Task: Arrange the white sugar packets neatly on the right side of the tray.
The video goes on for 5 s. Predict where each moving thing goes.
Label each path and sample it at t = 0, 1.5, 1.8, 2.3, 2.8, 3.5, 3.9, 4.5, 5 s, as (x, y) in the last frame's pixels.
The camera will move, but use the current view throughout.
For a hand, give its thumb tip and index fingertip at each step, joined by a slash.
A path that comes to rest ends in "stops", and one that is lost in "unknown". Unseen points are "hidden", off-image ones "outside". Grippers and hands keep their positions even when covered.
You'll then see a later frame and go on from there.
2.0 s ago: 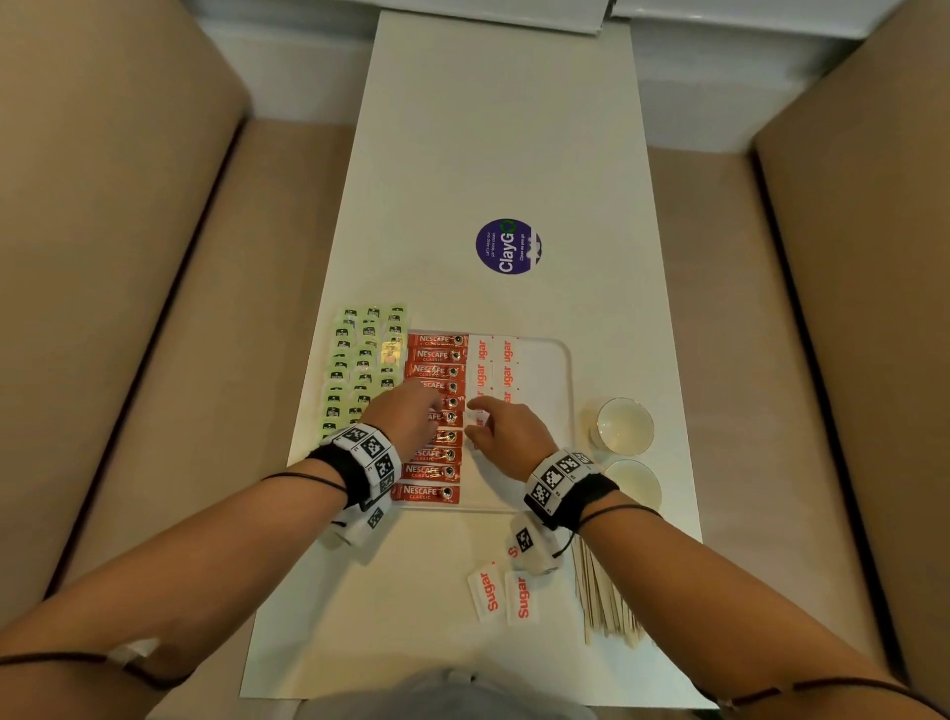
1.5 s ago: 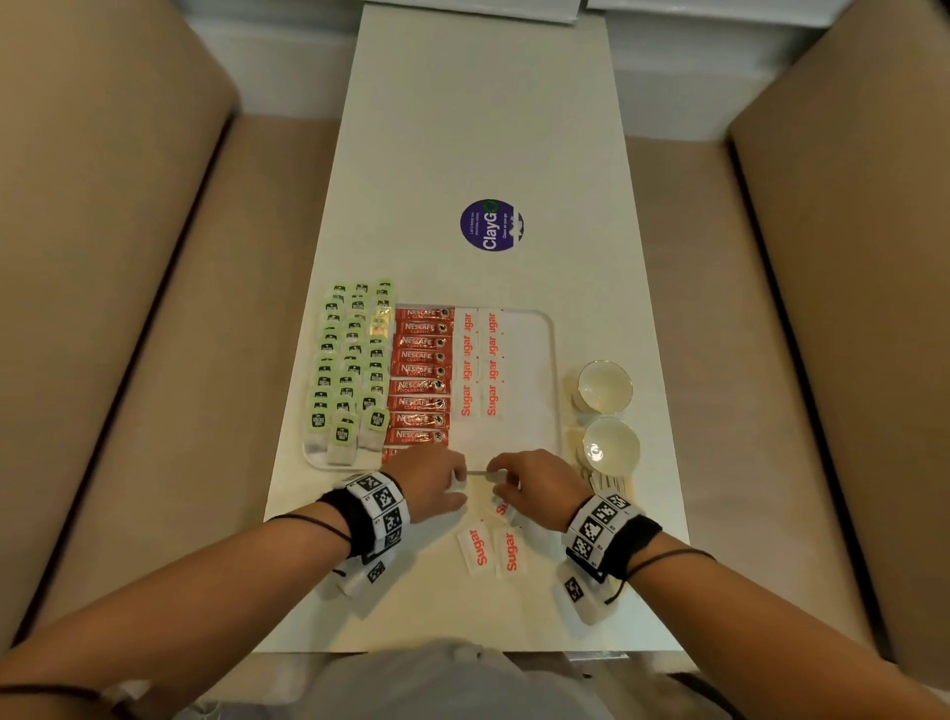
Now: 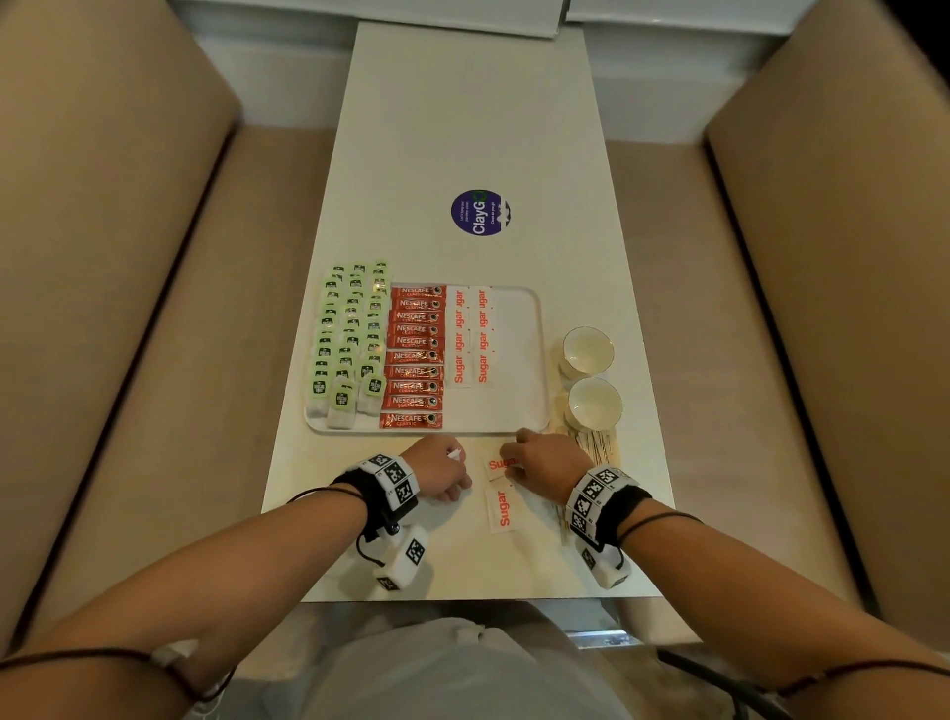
white sugar packet: (456, 456) (453, 453) (437, 446) (406, 417) (405, 413) (402, 403) (401, 405) (407, 403) (414, 402)
white sugar packet: (500, 465) (470, 454) (459, 453) (445, 413) (440, 405) (461, 391) (460, 391) (455, 390) (452, 381)
left hand: (455, 475)/(462, 469) (476, 463)/(452, 467) (460, 452)/(451, 463) (436, 421)/(432, 429) (434, 416)/(432, 425) (413, 418)/(427, 407) (404, 421)/(421, 408) (410, 416)/(411, 401) (414, 401)/(413, 398)
right hand: (508, 467)/(512, 459) (468, 459)/(476, 453) (467, 434)/(467, 436) (457, 417)/(465, 424) (450, 408)/(460, 427) (471, 397)/(480, 415) (468, 397)/(473, 408) (463, 397)/(470, 402) (447, 384)/(460, 394)

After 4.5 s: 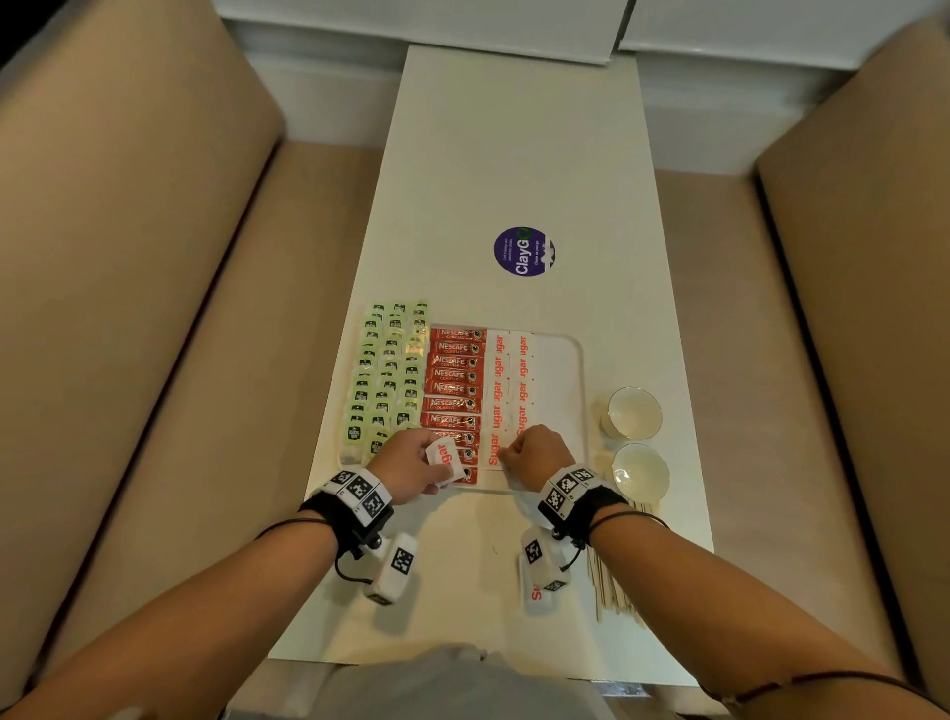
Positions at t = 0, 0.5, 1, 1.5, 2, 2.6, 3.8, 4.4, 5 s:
white sugar packet: (444, 459) (451, 459) (466, 462) (489, 456) (521, 449) stops
white sugar packet: (533, 583) (533, 583) (533, 583) (533, 583) (533, 583) (533, 583) (533, 583) (539, 575) (526, 525)
left hand: (447, 474)/(448, 457) (451, 459)/(450, 455) (456, 448)/(453, 449) (474, 444)/(467, 444) (484, 454)/(478, 438) (486, 456)/(492, 426) (509, 487)/(511, 477) (511, 567)/(518, 549) (517, 521)/(513, 526)
right hand: (499, 451)/(506, 456) (486, 442)/(498, 452) (477, 466)/(483, 477) (500, 454)/(505, 468) (530, 448)/(532, 467) (533, 449)/(536, 467) (527, 501)/(530, 494) (542, 600)/(539, 546) (535, 522)/(541, 524)

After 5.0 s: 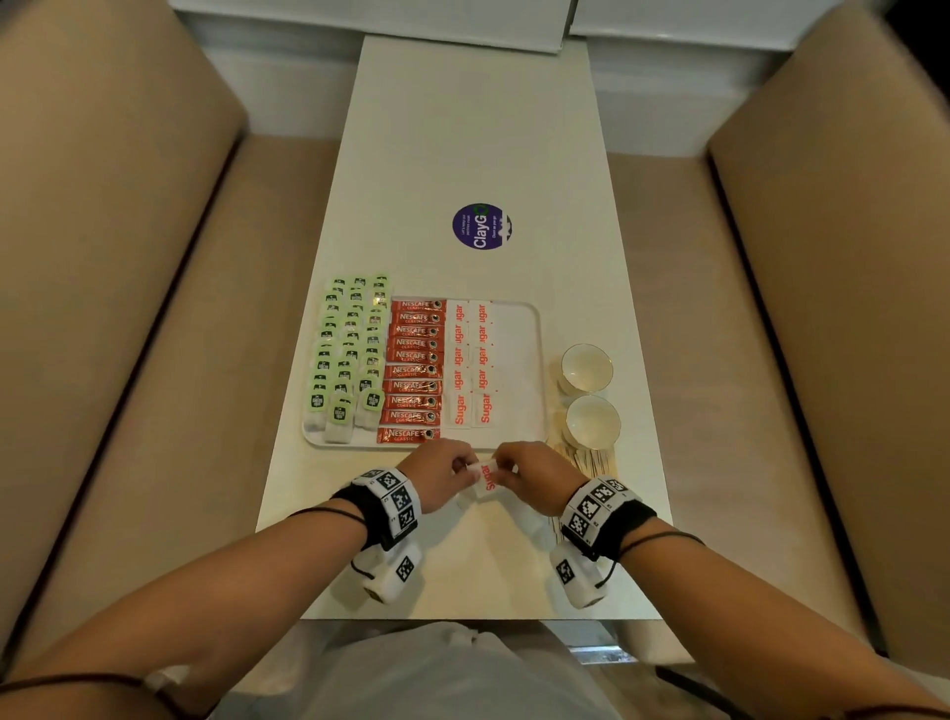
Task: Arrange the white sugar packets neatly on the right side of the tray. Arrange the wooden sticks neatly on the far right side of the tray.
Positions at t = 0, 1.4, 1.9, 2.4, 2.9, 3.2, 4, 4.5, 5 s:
white sugar packet: (485, 477) (470, 424) stops
pile of wooden sticks: (591, 468) (591, 468) (591, 468) (591, 468) (591, 468) (591, 468) (581, 516) (538, 522) (470, 497)
left hand: (477, 473)/(473, 478) (460, 438)/(441, 451) (462, 438)/(442, 452) (462, 439)/(442, 455) (463, 452)/(453, 454) (480, 473)/(473, 471) (559, 515)/(530, 488) (539, 533)/(515, 494) (476, 531)/(467, 479)
right hand: (494, 472)/(500, 476) (485, 425)/(486, 429) (487, 428)/(488, 433) (488, 428)/(490, 436) (487, 432)/(501, 451) (532, 465)/(553, 485) (572, 485)/(604, 504) (561, 498)/(561, 513) (510, 499)/(506, 502)

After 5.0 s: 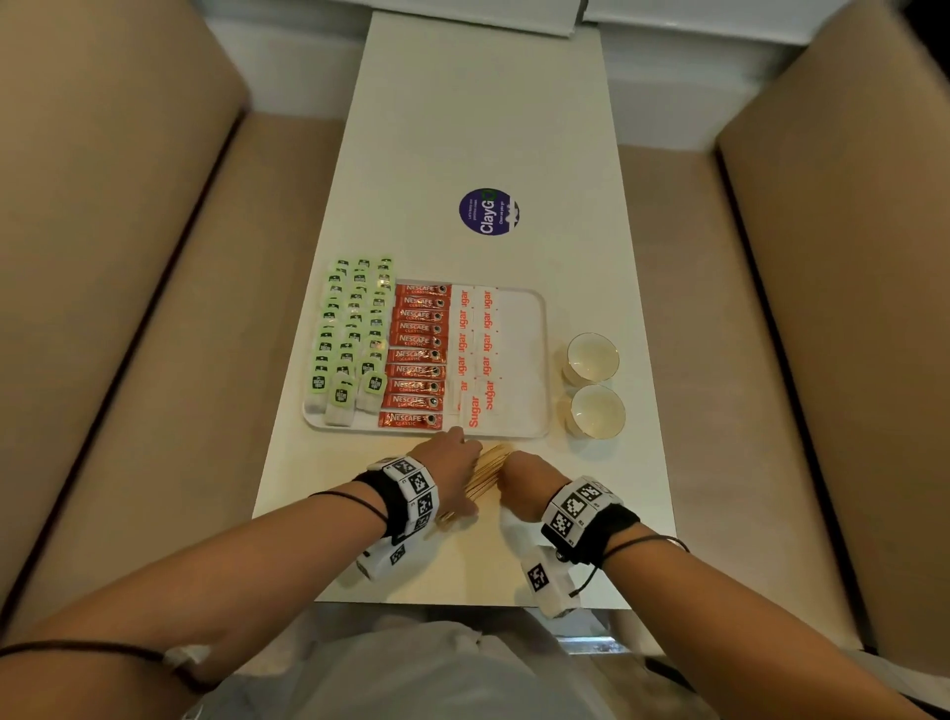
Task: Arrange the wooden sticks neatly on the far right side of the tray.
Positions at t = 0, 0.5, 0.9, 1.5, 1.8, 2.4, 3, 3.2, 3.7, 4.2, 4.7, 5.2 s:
pile of wooden sticks: (481, 478) (461, 470) (465, 465) (459, 477) (455, 480) (452, 481) (452, 487) (441, 484) (443, 481) (442, 490) (427, 491) (428, 500)
left hand: (477, 517)/(469, 465) (440, 505)/(444, 457) (453, 514)/(449, 453) (439, 502)/(441, 464) (437, 503)/(440, 466) (435, 506)/(437, 464) (432, 512)/(438, 463) (414, 522)/(419, 461) (411, 525)/(421, 457) (428, 515)/(438, 452) (424, 503)/(421, 472) (428, 491)/(424, 465)
right hand: (512, 486)/(508, 489) (512, 475)/(513, 481) (497, 512)/(459, 496) (528, 468)/(520, 473) (501, 463)/(489, 463) (512, 456)/(509, 470) (511, 456)/(503, 456) (522, 462)/(516, 464) (504, 472)/(502, 464) (463, 470)/(469, 450) (439, 499)/(443, 472) (436, 481)/(439, 470)

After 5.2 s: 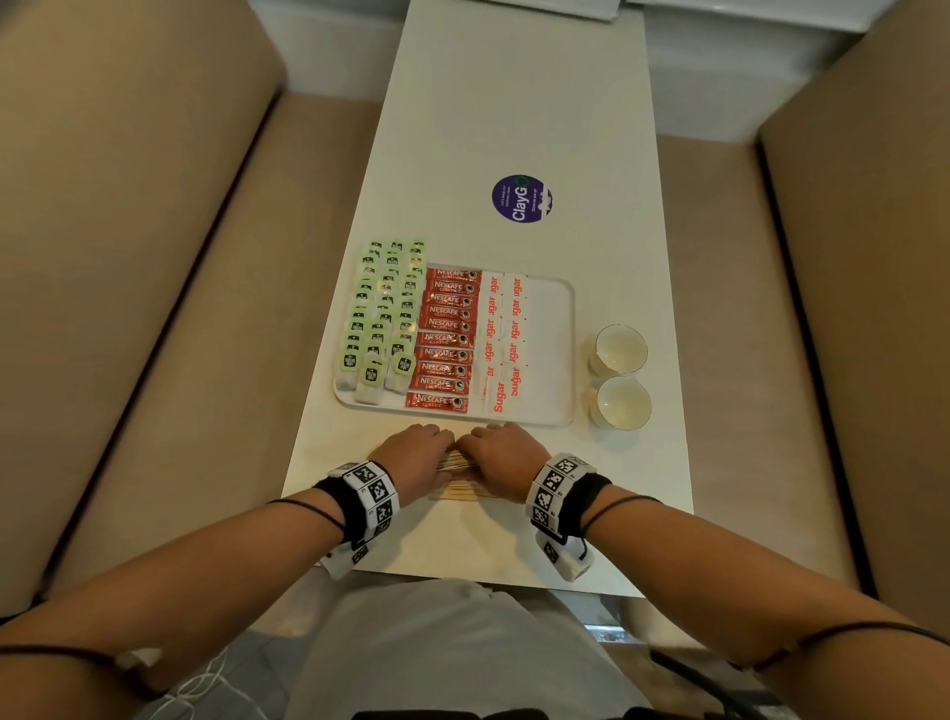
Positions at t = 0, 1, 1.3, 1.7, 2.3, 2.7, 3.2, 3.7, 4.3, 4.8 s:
bundle of wooden sticks: hidden (466, 450) (467, 446) (467, 444) (466, 441) (469, 433) (470, 423) (488, 378) (483, 385) (486, 353)
left hand: (452, 472)/(450, 446) (452, 459)/(455, 444) (456, 451)/(458, 438) (453, 447)/(457, 441) (454, 447)/(449, 440) (472, 445)/(469, 430) (464, 434)/(454, 430) (491, 400)/(476, 411) (500, 410)/(495, 372) (473, 322)/(468, 363)
right hand: (461, 462)/(463, 452) (469, 451)/(473, 443) (477, 446)/(479, 439) (476, 447)/(478, 441) (473, 446)/(474, 436) (471, 440)/(474, 428) (475, 430)/(471, 419) (501, 313)/(479, 344) (495, 359)/(507, 385) (506, 325)/(509, 361)

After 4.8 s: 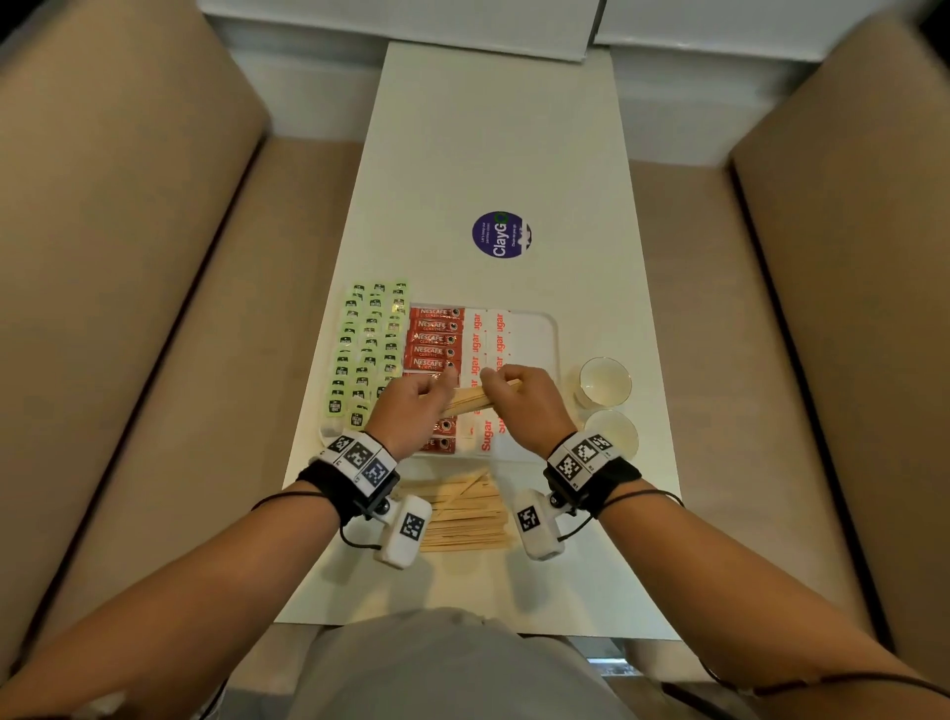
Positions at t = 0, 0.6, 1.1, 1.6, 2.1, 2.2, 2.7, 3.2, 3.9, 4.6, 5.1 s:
bundle of wooden sticks: (468, 398) (469, 422) (471, 428) (487, 392) (523, 344) (527, 345) (523, 339) stops
left hand: (453, 368)/(451, 408) (449, 389)/(427, 422) (474, 380)/(443, 424) (504, 343)/(468, 368) (504, 305)/(501, 303) (501, 314)/(500, 311) (512, 323)/(510, 326) (514, 324)/(510, 324) (506, 315)/(520, 313) (517, 349)/(506, 332) (518, 357)/(510, 325)
right hand: (487, 369)/(491, 404) (456, 437)/(473, 439) (464, 440)/(481, 446) (480, 407)/(492, 415) (517, 358)/(523, 373) (524, 358)/(530, 371) (526, 353)/(531, 362) (525, 358)/(534, 358) (523, 352)/(521, 351) (533, 357)/(519, 353) (528, 357)/(516, 360)

